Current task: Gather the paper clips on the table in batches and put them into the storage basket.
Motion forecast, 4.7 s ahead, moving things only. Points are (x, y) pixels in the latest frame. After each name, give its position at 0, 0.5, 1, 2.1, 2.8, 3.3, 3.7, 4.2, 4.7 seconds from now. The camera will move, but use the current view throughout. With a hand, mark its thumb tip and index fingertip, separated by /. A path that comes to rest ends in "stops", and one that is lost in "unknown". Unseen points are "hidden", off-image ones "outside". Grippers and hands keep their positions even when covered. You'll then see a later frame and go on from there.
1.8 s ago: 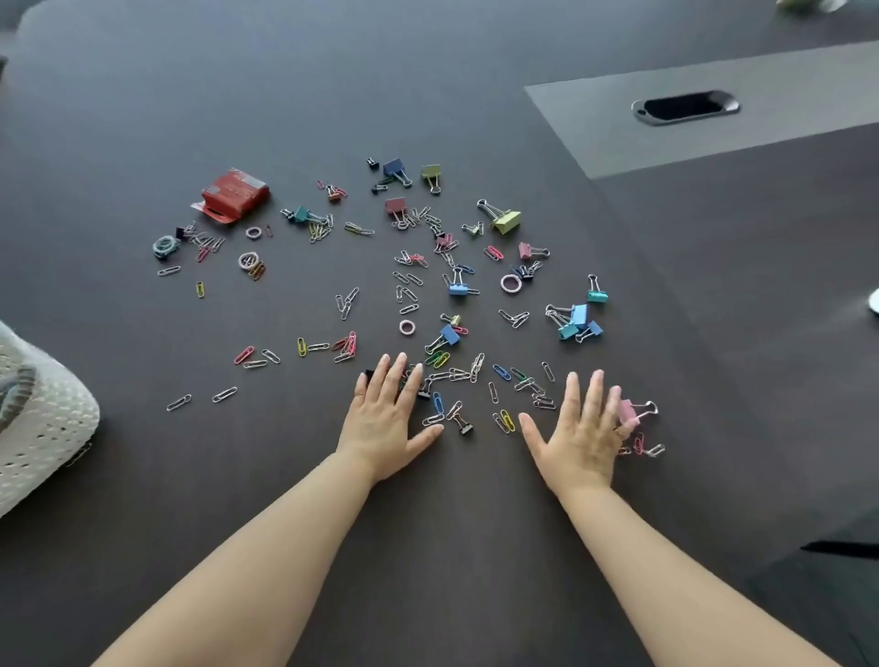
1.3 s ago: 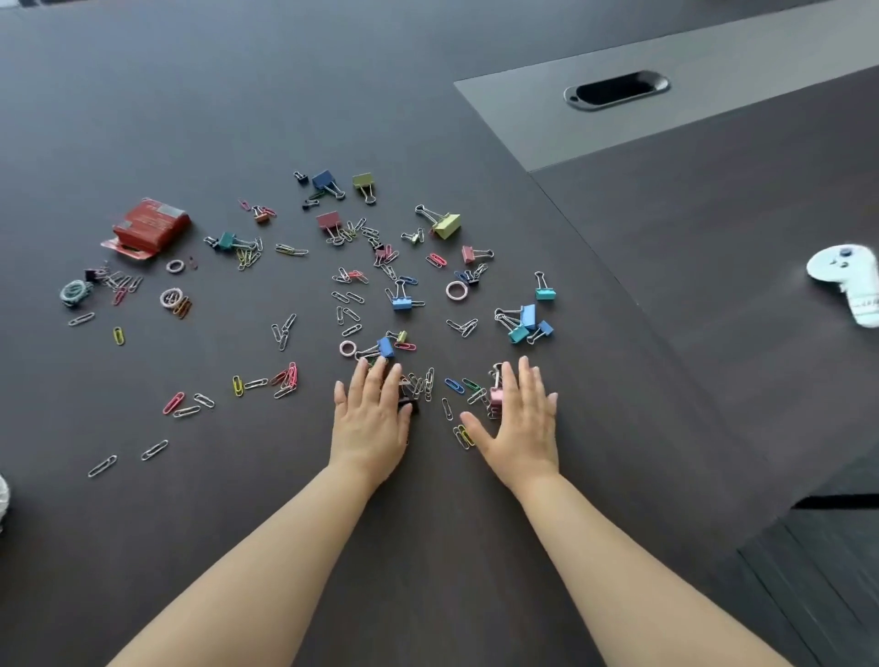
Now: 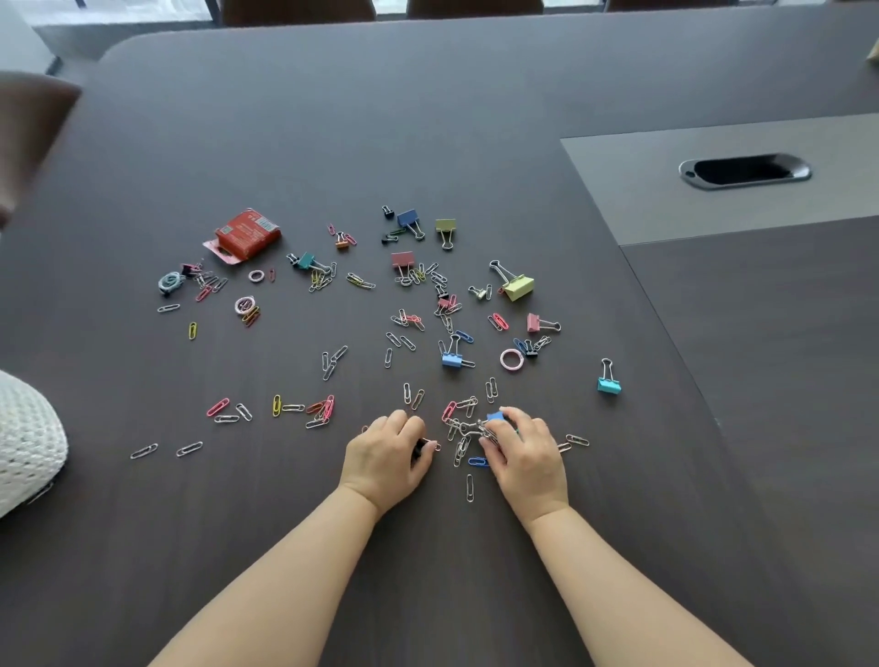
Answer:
bunch of paper clips and binder clips: (412, 443) (351, 494) (55, 502) outside hidden hidden hidden hidden hidden
bunch of clips with pink and blue binder clips: (497, 425) (472, 461) (229, 458) outside hidden hidden hidden hidden hidden
left hand: (431, 442)/(411, 448) (364, 486)/(346, 499) (61, 485)/(82, 489) outside outside (113, 553)/(96, 494) (111, 512)/(83, 468) (107, 526)/(100, 486) (95, 522)/(64, 478)
right hand: (486, 436)/(492, 430) (452, 464)/(464, 458) (192, 468)/(217, 455) outside outside (272, 553)/(286, 505) (293, 536)/(298, 489) stops

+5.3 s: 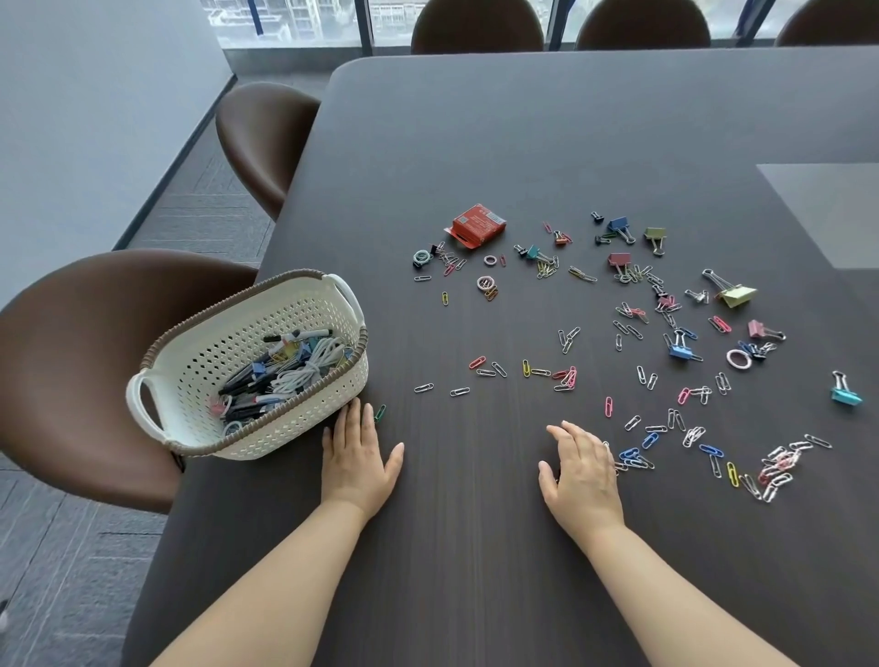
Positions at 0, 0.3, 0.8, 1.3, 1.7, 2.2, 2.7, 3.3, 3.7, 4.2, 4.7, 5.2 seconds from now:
bunch of colored paper clips: (549, 374) (549, 374) (549, 374) (541, 375) (562, 357) (578, 378) (559, 396) (570, 391) (570, 401) (495, 374) (268, 350) (215, 381)
bunch of paper clips with blue binder clip: hidden hidden (634, 441) (655, 413) (675, 355) (663, 369) (657, 383) (643, 386) (652, 387) (627, 375) (356, 325) (286, 293)
left hand: (397, 439)/(363, 401) (402, 436)/(368, 400) (472, 442)/(446, 385) (570, 404)/(542, 347) (615, 369)/(594, 311) (617, 388)/(598, 365) (602, 496)/(582, 406) (597, 388)/(581, 378) (597, 390)/(567, 402) (523, 368)/(491, 392) (269, 341)/(271, 333) (226, 394)/(213, 379)
right hand: (544, 474)/(553, 438) (543, 474)/(552, 438) (565, 458)/(594, 426) (611, 403)/(657, 368) (622, 356)/(662, 316) (648, 371)/(638, 356) (625, 418)/(643, 363) (634, 382)/(639, 376) (636, 383)/(647, 381) (611, 370)/(614, 378) (331, 321)/(321, 317) (255, 279)/(254, 286)

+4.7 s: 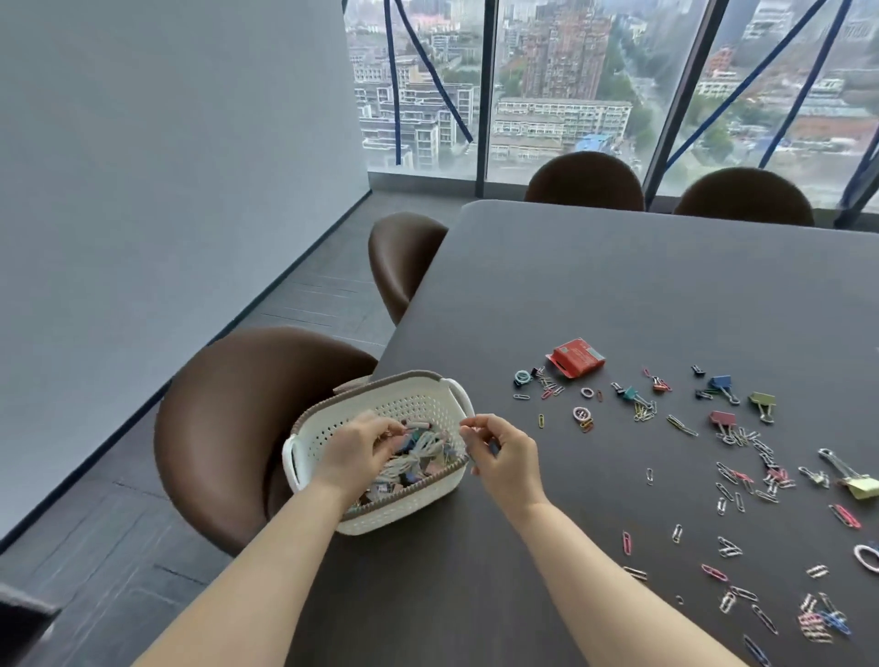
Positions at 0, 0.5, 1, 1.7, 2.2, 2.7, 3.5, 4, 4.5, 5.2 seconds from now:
bunch of colored paper clips: (393, 440) (336, 455) hidden hidden hidden hidden hidden hidden hidden hidden
bunch of paper clips with blue binder clip: (483, 441) (423, 398) (445, 438) hidden hidden hidden hidden hidden hidden hidden
bunch of silver and blue paper clips: hidden hidden hidden (723, 593) (723, 593) (717, 592) (739, 501) (746, 520) (722, 527) (421, 427)
bunch of pink and silver paper clips: outside outside outside outside outside (837, 666) (810, 550) (797, 545) (801, 549) (525, 431)
left hand: (402, 435)/(403, 428) (351, 471)/(345, 456) (353, 465)/(358, 459) (540, 614)/(498, 537) outside/(717, 578) outside/(701, 563) (779, 522)/(755, 471) (771, 520)/(738, 519) (745, 531)/(713, 543) (439, 421)/(425, 427)
right hand: (461, 432)/(458, 429) (404, 382)/(399, 386) (442, 431)/(436, 430) (652, 604)/(643, 583) outside outside/(848, 631) (807, 531)/(843, 501) (823, 536)/(833, 551) (820, 547)/(833, 563) (512, 427)/(523, 438)

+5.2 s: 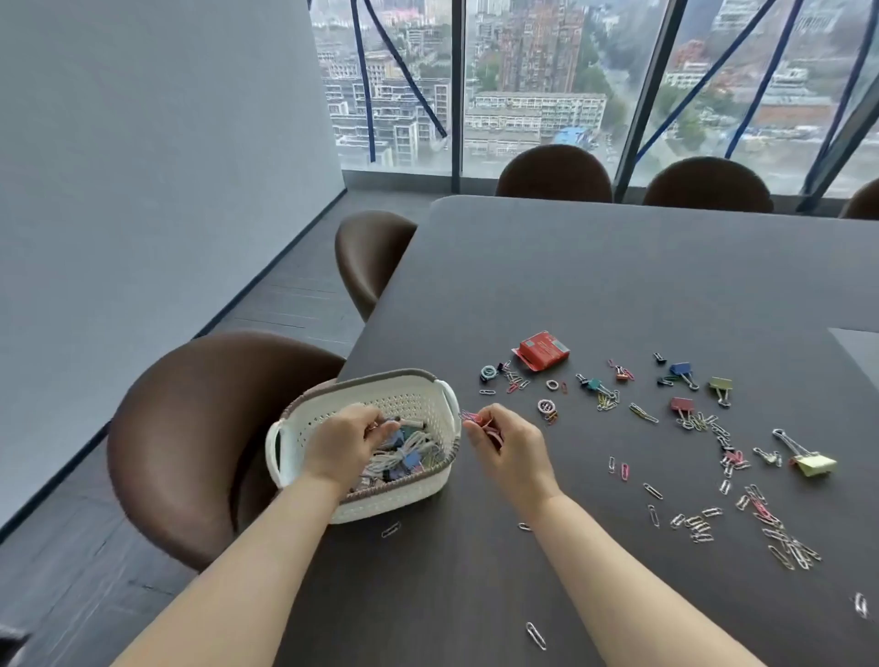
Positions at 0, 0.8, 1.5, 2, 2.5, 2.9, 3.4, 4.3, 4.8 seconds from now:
bunch of silver and blue paper clips: (378, 429) (326, 447) hidden hidden hidden hidden hidden hidden hidden
bunch of pink and silver paper clips: (483, 428) (370, 415) hidden hidden hidden hidden hidden hidden hidden
bunch of paper clips with pink binder clip: hidden hidden hidden hidden hidden hidden (724, 532) (707, 471) (718, 449)
turquoise binder clip: outside outside outside outside outside outside outside (794, 504) (784, 491)
left hand: (394, 422)/(381, 428) (330, 438)/(331, 449) (381, 539)/(389, 520) (479, 632)/(468, 550) (580, 576)/(546, 509) (729, 611)/(685, 545) (836, 666)/(776, 557) (753, 500)/(714, 440) (743, 462)/(727, 452)
right hand: (465, 424)/(477, 435) (382, 416)/(380, 397) (464, 491)/(477, 463) (594, 640)/(603, 595) outside/(791, 642) outside (873, 603)/outside (764, 503)/(812, 450) (771, 476)/(782, 478)

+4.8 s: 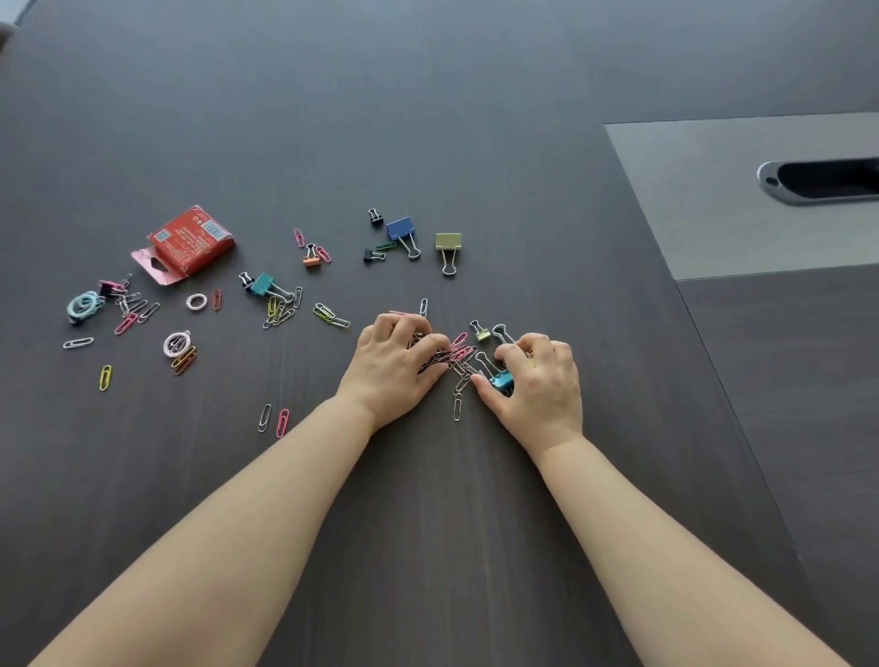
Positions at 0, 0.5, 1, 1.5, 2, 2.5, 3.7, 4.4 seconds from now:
bunch of paper clips with pink binder clip: (423, 347) (425, 358) (389, 451) (89, 584) outside outside hidden hidden
turquoise binder clip: (503, 381) (500, 393) (500, 469) (317, 576) outside outside hidden hidden
bunch of silver paper clips with small binder clip: hidden hidden hidden hidden hidden hidden (214, 635) (335, 486)
bunch of mostly silver paper clips: hidden hidden hidden hidden hidden hidden (454, 506) (465, 484)
left hand: (446, 362)/(442, 344) (441, 365)/(431, 356) (400, 448)/(384, 455) (94, 580)/(84, 600) outside outside outside/(158, 619) (370, 487)/(338, 399)
right hand: (479, 372)/(503, 363) (493, 392)/(506, 380) (480, 453)/(500, 465) (275, 567)/(281, 543) outside outside (333, 654)/(355, 595) (420, 497)/(493, 404)

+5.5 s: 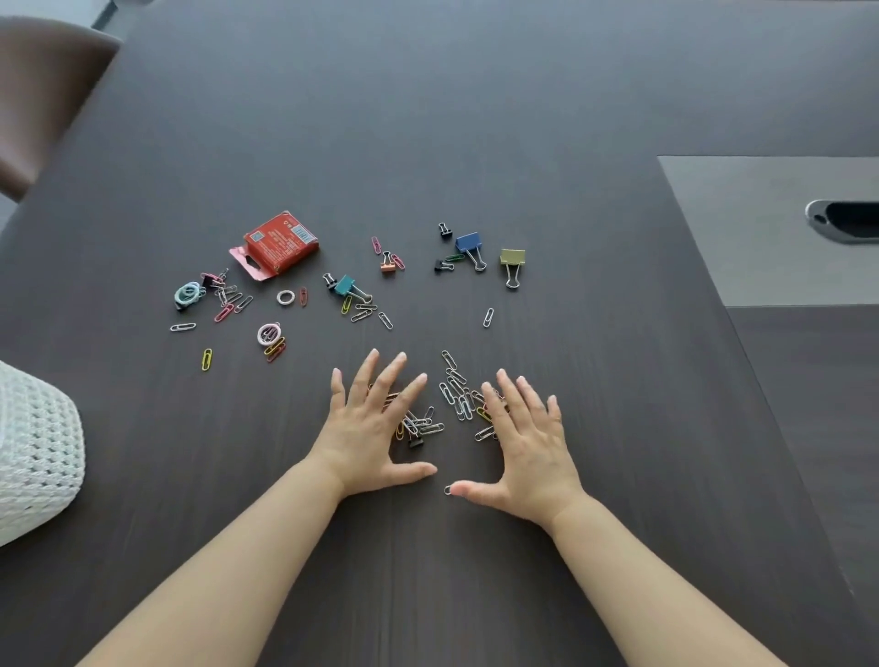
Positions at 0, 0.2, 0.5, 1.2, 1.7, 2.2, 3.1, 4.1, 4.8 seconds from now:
bunch of silver paper clips with small binder clip: (409, 419) (409, 419) (404, 434) (373, 458) outside outside hidden hidden hidden
bunch of mostly silver paper clips: (483, 406) (481, 407) (483, 414) (493, 441) (77, 506) outside outside hidden hidden
bunch of rings and paper clips: (209, 293) (209, 293) (209, 293) (209, 293) (209, 293) (209, 293) (209, 293) (206, 298) (263, 325)
bunch of paper clips with teal binder clip: (349, 292) (349, 292) (349, 292) (349, 292) (349, 292) (349, 292) (349, 292) (349, 292) (356, 331)
left hand: (436, 462)/(423, 375) (437, 440)/(423, 385) (422, 433)/(401, 425) (395, 429)/(365, 457) outside outside outside (270, 342)/(212, 282) (265, 327)/(265, 304)
right hand: (449, 481)/(486, 382) (452, 436)/(487, 376) (471, 413)/(486, 400) (467, 422)/(504, 452) (111, 450)/(149, 507) outside outside (321, 396)/(380, 336) (339, 290)/(360, 269)

